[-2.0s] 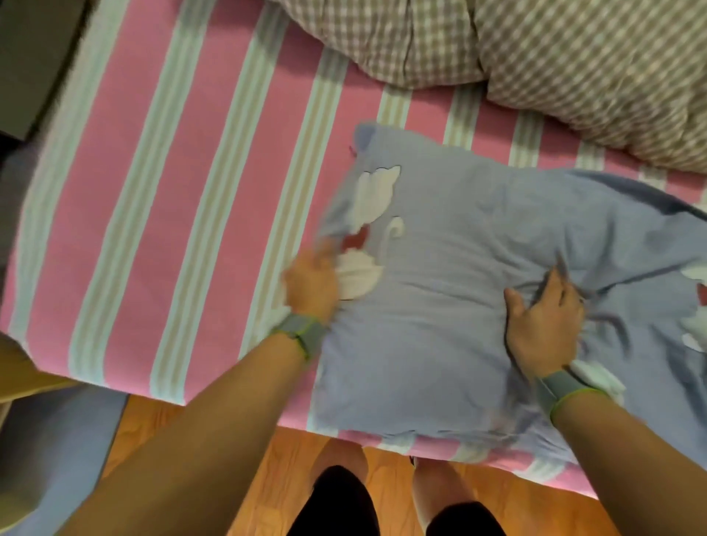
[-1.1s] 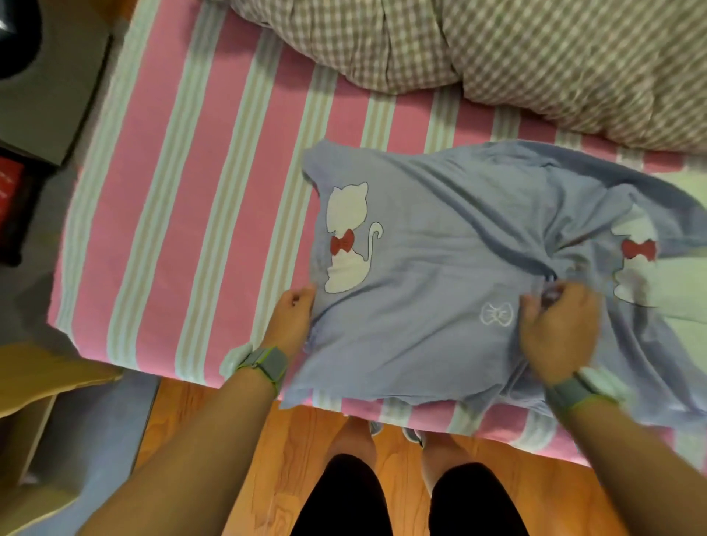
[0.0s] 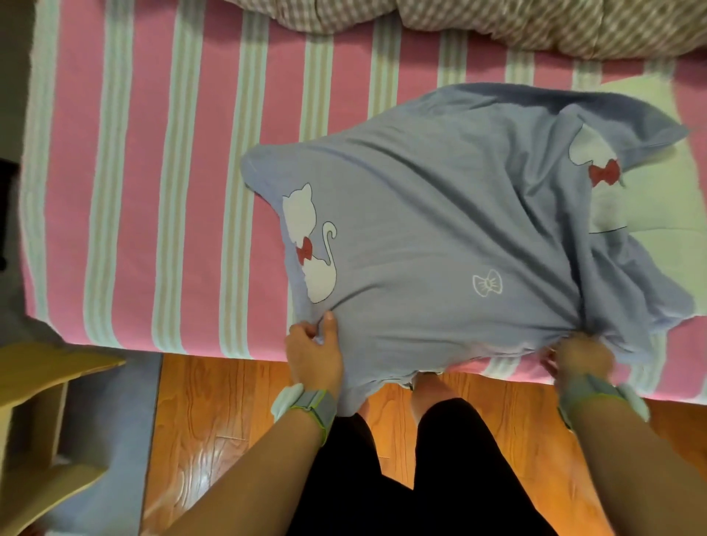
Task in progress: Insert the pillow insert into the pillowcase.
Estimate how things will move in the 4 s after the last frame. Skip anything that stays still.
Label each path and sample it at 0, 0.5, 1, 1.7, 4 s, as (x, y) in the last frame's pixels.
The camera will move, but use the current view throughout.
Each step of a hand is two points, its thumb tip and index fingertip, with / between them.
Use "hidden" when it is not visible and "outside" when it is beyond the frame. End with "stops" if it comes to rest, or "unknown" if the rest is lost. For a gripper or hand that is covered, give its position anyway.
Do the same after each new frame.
lavender pillowcase with cat print: (464, 232) (461, 229) (457, 227) (415, 215) (442, 219)
left hand: (326, 311)/(320, 331) (337, 348)/(332, 358) (345, 402)/(347, 401) (244, 224)/(245, 239) (402, 214)/(389, 179)
right hand: (566, 336)/(554, 334) (497, 350)/(486, 343) (495, 345)/(481, 340) (470, 246)/(470, 269) (650, 106)/(640, 125)

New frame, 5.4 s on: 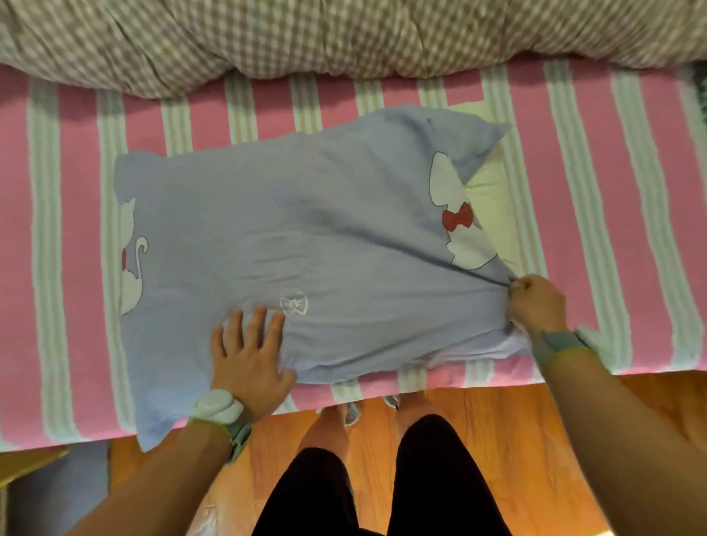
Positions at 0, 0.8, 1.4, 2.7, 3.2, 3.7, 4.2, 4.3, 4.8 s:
lavender pillowcase with cat print: (309, 254) (350, 222) (365, 218) (324, 233) (332, 247) (354, 130) (151, 245) (168, 264) (387, 208)
cream pillow insert: (494, 204) (494, 204) (494, 204) (494, 204) (572, 176) outside (398, 248) (394, 259) (408, 242)
left hand: (286, 376)/(273, 321) (409, 213)/(415, 215) (392, 241)/(379, 211) (391, 285)/(375, 256) (242, 130)/(229, 155) outside (240, 389)/(239, 380) (261, 384)/(259, 376) (318, 275)/(311, 247)
right hand: (519, 287)/(510, 292) (442, 218)/(456, 223) (496, 198)/(498, 203) (365, 161)/(369, 126) (402, 114)/(426, 122) outside (542, 329)/(538, 339) (528, 322)/(524, 325) (483, 179)/(536, 171)

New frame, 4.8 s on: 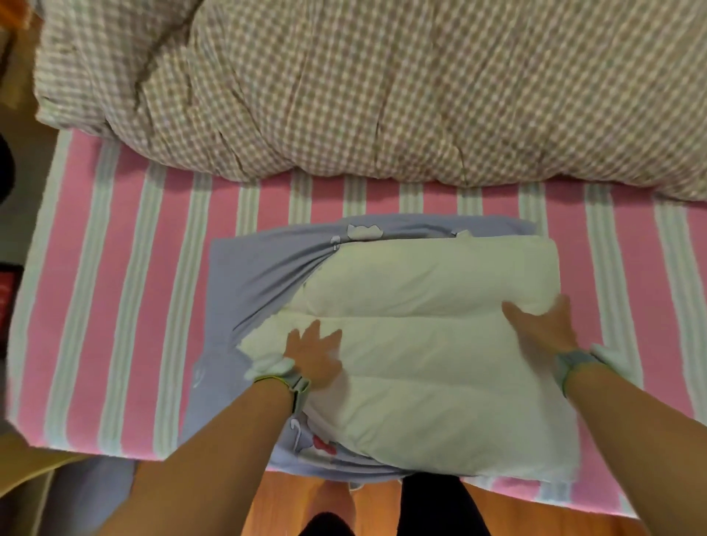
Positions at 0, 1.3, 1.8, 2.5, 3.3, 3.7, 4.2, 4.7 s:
lavender pillowcase with cat print: (243, 309) (243, 309) (243, 309) (395, 285) (374, 266) (240, 281) (199, 332) (214, 342)
cream pillow insert: (420, 348) (259, 499) (289, 516) (347, 433) (329, 493) outside hidden hidden
left hand: (337, 358)/(336, 328) (186, 348)/(198, 339) (249, 364)/(290, 309) (319, 392)/(292, 372) (347, 392)/(335, 308) (238, 494)/(258, 392) (122, 526)/(157, 484) (117, 476)/(113, 475)
right hand: (499, 300)/(558, 296) (337, 446)/(359, 388) (324, 423)/(350, 369) (410, 351)/(410, 346) (425, 325)/(425, 314) (359, 355)/(361, 343) (135, 489)/(159, 476) outside/(133, 509)

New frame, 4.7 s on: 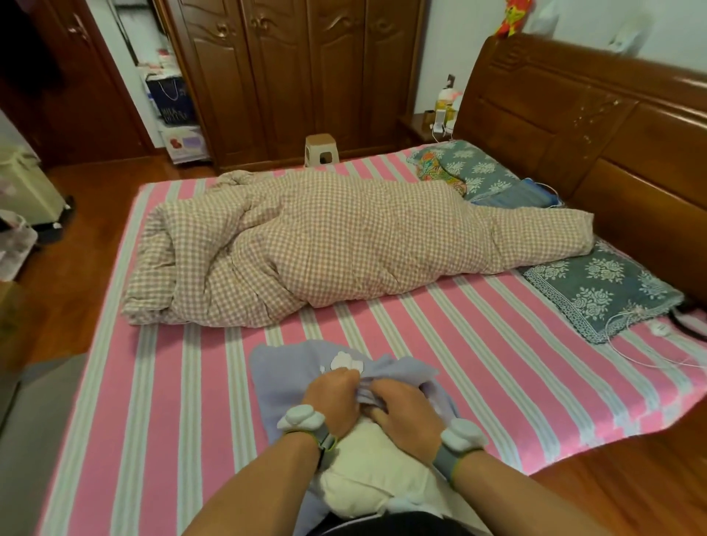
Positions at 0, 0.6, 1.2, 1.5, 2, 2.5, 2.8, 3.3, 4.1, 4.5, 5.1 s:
lavender pillowcase with cat print: (337, 368) (296, 371) (306, 383) (307, 383) (301, 388) (302, 391) (298, 390) (297, 389) (298, 383) (293, 377) (297, 377)
left hand: (351, 397)/(350, 396) (328, 363)/(332, 360) (329, 397)/(332, 397) (334, 429)/(342, 410) (330, 398)/(340, 382) (338, 404)/(343, 405) (335, 406)/(341, 399) (351, 405)/(355, 388) (367, 414)/(368, 410) (356, 413)/(359, 400) (353, 408)/(355, 392)
right hand: (369, 401)/(369, 403) (383, 389)/(373, 397) (384, 415)/(384, 422) (398, 428)/(397, 429) (386, 421)/(381, 415) (402, 410)/(387, 385) (386, 432)/(386, 428) (395, 419)/(382, 401) (387, 395)/(372, 380) (363, 413)/(370, 415) (361, 377)/(355, 393)

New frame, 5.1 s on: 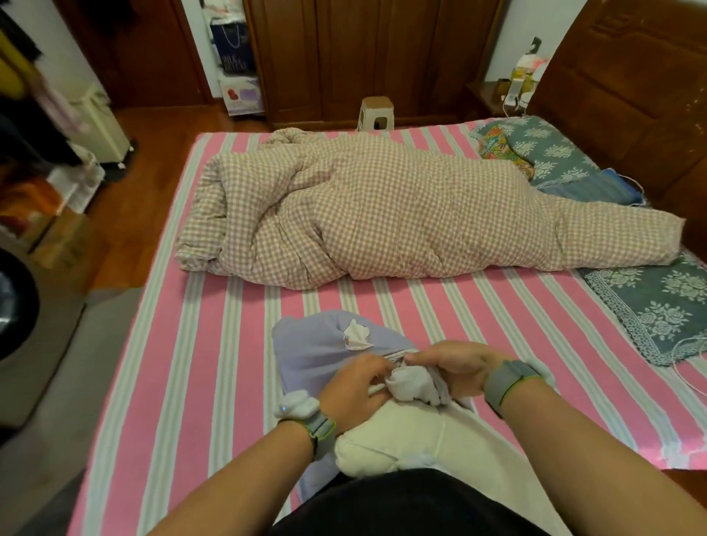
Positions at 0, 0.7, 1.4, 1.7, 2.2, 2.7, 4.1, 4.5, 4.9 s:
lavender pillowcase with cat print: (337, 348) (368, 340) (354, 346) (353, 334) (328, 336) (333, 336) (370, 334) (380, 336) (360, 316)
cream pillow insert: (431, 448) (431, 448) (504, 370) (463, 385) (455, 398) (443, 402) (488, 393) (462, 394) (461, 358)
left hand: (390, 389)/(394, 374) (427, 344)/(418, 360) (440, 380)/(428, 349) (394, 395)/(376, 408) (379, 373)/(366, 382) (374, 367)/(384, 378) (373, 347)/(397, 339) (377, 344)/(399, 339) (389, 310)/(393, 306)
right hand: (404, 361)/(394, 375) (444, 338)/(439, 348) (422, 328)/(409, 337) (417, 300)/(411, 314) (374, 340)/(377, 336) (379, 355)/(386, 344) (444, 373)/(421, 358) (445, 410)/(433, 372) (434, 314)/(438, 311)

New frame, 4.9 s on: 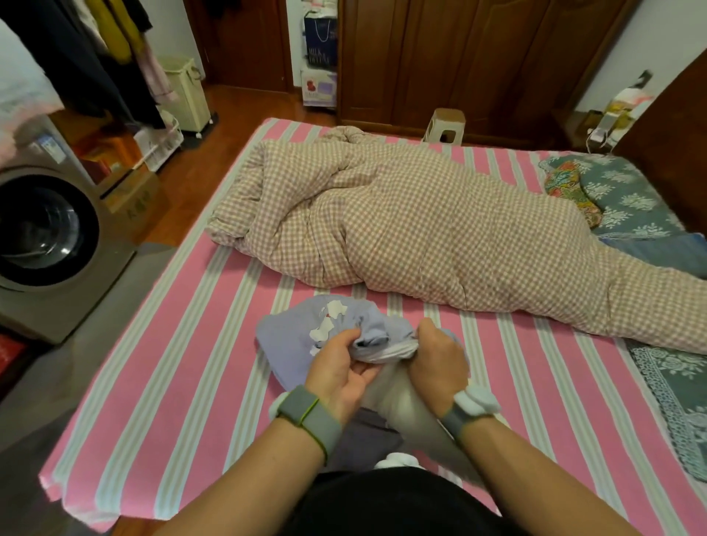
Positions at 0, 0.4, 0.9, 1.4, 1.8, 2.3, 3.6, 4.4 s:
lavender pillowcase with cat print: (337, 332) (334, 323) (324, 339) (328, 347) (326, 349) (327, 354) (325, 342) (291, 330)
cream pillow insert: (414, 409) (396, 416) (424, 419) (414, 436) (407, 441) (407, 439) (415, 421) (407, 406)
left hand: (365, 334)/(374, 330) (320, 326)/(342, 322) (338, 344)/(355, 340) (355, 350)/(368, 346) (316, 344)/(335, 343) (320, 357)/(331, 356) (331, 351)/(341, 348) (348, 341)/(343, 337)
right hand: (419, 349)/(422, 348) (378, 340)/(390, 343) (362, 322)/(364, 308) (372, 333)/(372, 342) (375, 363)/(363, 361) (385, 344)/(392, 347) (375, 322)/(370, 309) (336, 287)/(313, 274)

